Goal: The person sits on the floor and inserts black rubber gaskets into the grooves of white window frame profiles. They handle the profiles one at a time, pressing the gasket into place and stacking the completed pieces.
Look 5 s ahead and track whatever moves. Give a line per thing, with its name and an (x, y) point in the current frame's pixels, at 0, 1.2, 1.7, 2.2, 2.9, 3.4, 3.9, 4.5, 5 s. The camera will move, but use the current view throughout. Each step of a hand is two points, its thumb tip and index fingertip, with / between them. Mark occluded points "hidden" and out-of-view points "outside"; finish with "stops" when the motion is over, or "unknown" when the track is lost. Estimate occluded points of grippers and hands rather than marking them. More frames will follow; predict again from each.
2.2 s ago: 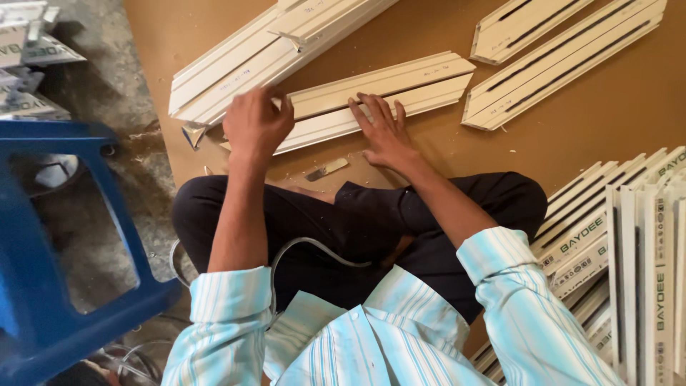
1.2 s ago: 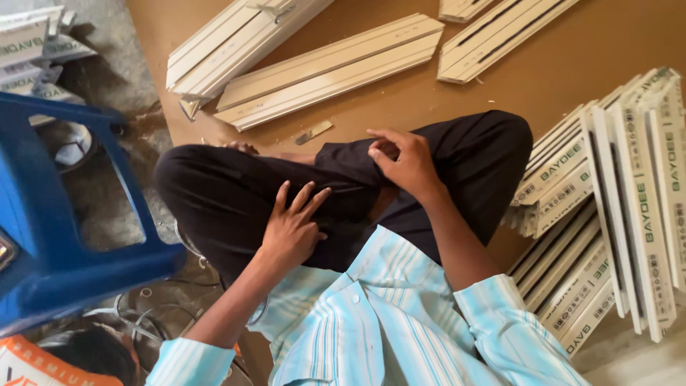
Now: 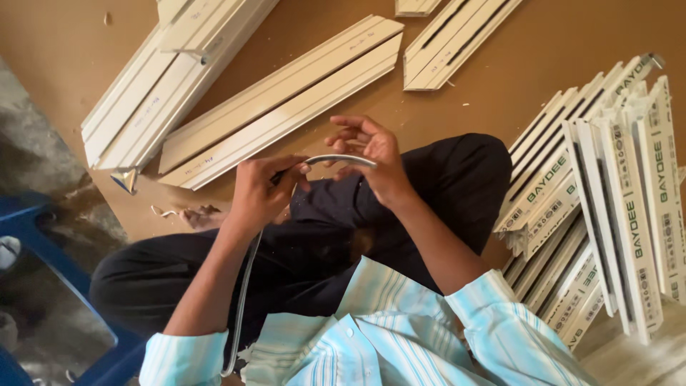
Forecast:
long black-grey gasket strip: (295, 165) (298, 165) (297, 162) (240, 160) (229, 154) (232, 149) (234, 156) (240, 141) (242, 130)
left hand: (301, 166)/(308, 158) (300, 165)/(308, 161) (293, 167)/(299, 164) (235, 163)/(233, 165) (221, 159)/(215, 158) (223, 151)/(215, 159) (224, 160)/(217, 165) (233, 146)/(223, 146) (230, 138)/(227, 138)
right hand: (337, 147)/(335, 121) (362, 137)/(362, 118) (383, 116)/(383, 118) (399, 35)/(394, 37) (398, 47)/(397, 53) (386, 56)/(384, 63) (387, 58)/(385, 63) (398, 50)/(398, 58) (433, 5)/(429, 5)

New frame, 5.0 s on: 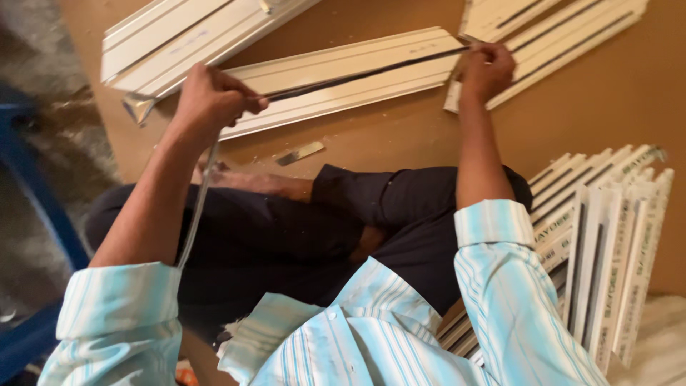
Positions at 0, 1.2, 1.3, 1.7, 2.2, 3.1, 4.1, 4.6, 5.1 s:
long black-grey gasket strip: (272, 96) (223, 105) (224, 108) (228, 124) (252, 122) (243, 115) (247, 111) (252, 111) (253, 110)
left hand: (263, 102)/(258, 100) (206, 105)/(200, 98) (210, 109)/(204, 103) (217, 117)/(210, 114) (241, 117)/(240, 109) (232, 115)/(229, 106) (237, 111)/(233, 102) stops
right hand: (489, 40)/(485, 39) (452, 59)/(445, 59) (441, 63)/(438, 62) (406, 60)/(409, 45) (303, 138)/(279, 96) (421, 52)/(412, 64) (423, 64)/(420, 67) (428, 69)/(429, 70) (436, 69)/(434, 67)

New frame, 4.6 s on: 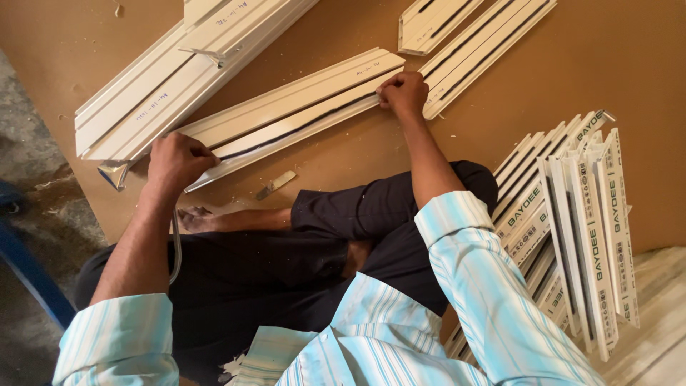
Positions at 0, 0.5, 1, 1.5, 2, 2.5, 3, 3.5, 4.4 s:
long black-grey gasket strip: (225, 158) (227, 157) (225, 158) (224, 159) (226, 163) (224, 161) (216, 163) stops
left hand: (215, 160)/(210, 154) (215, 158)/(212, 152) (214, 160)/(210, 155) (213, 162)/(209, 158) (218, 166)/(205, 162) (214, 166)/(200, 166) (206, 169)/(189, 167) (203, 171)/(188, 172) (205, 157)/(197, 162)
right hand: (380, 87)/(382, 88) (388, 85)/(386, 85) (387, 86)/(392, 85) (391, 87)/(394, 89) (389, 89)/(401, 92) (389, 88)/(399, 89) stops

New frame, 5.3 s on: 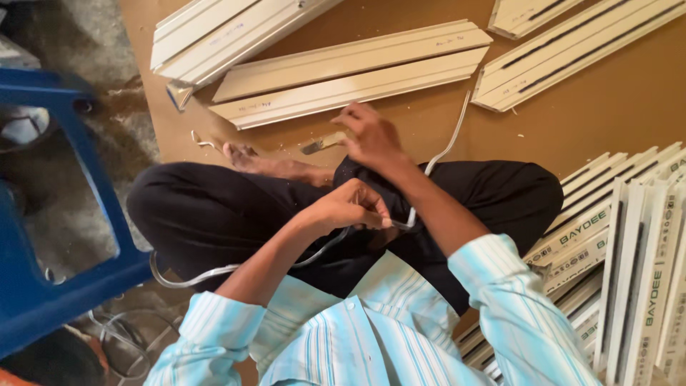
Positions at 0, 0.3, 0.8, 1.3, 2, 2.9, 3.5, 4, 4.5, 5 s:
long black-grey gasket strip: (348, 232) (338, 230) (335, 226) (301, 183) (317, 192) (323, 193) stops
small cutter blade: (323, 143) (321, 147) (332, 150) (460, 53) (357, 148) stops
left hand: (388, 225)/(384, 226) (381, 220)/(378, 221) (377, 216)/(373, 214) (327, 134)/(324, 137) (339, 140)/(338, 135) (346, 143)/(346, 139) stops
right hand: (340, 144)/(335, 126) (338, 148)/(336, 136) (348, 143)/(346, 135) (448, 73)/(449, 60) (363, 161)/(362, 149) (356, 151)/(357, 148) (361, 159)/(362, 146) (360, 156)/(377, 120) (361, 154)/(385, 112) (355, 156)/(373, 108)

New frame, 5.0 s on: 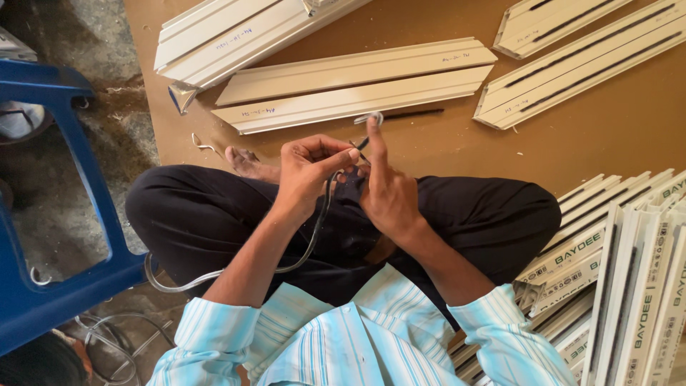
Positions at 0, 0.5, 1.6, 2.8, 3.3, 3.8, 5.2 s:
long black-grey gasket strip: (326, 204) (320, 204) (305, 229) (307, 229) (311, 232) (311, 233) (357, 189)
small cutter blade: (363, 157) (365, 157) (381, 161) (405, 151) (405, 163) (403, 166) (609, 133)
left hand: (352, 152)/(353, 150) (355, 156)/(354, 151) (370, 171)/(369, 175) (362, 164)/(360, 180) (372, 169)/(366, 187) (376, 172)/(370, 191) (352, 195)/(340, 210)
right hand: (357, 168)/(378, 122) (372, 163)/(363, 126) (388, 170)/(406, 159) (403, 163)/(393, 169) (380, 175)/(380, 150) (377, 170)/(374, 159) (584, 121)/(575, 126)

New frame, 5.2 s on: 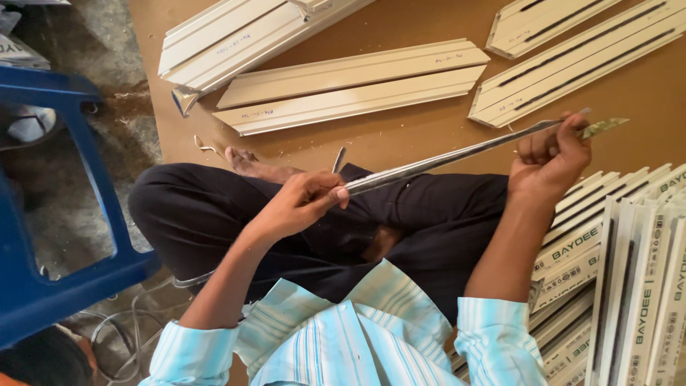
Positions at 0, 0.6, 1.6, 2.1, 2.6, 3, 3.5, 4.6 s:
long black-grey gasket strip: (354, 187) (349, 192) (347, 196) (345, 193) (339, 181) (333, 175) (346, 189) (348, 188)
small cutter blade: (600, 128) (643, 122) (651, 122) (648, 122) (536, 112) (449, 152) (351, 196) hidden
left hand: (347, 192)/(337, 207) (340, 197)/(346, 205) (333, 201)/(340, 195) (331, 198)/(337, 190) (327, 181)/(331, 177) (324, 176)/(324, 162) (336, 191)/(329, 157) (343, 188)/(345, 187)
right hand: (575, 117)/(567, 122) (620, 108)/(608, 115) (633, 108)/(617, 112) (626, 105)/(613, 110) (518, 108)/(551, 103) (371, 190)/(373, 186) (355, 204)/(350, 196) (352, 198)/(353, 193)

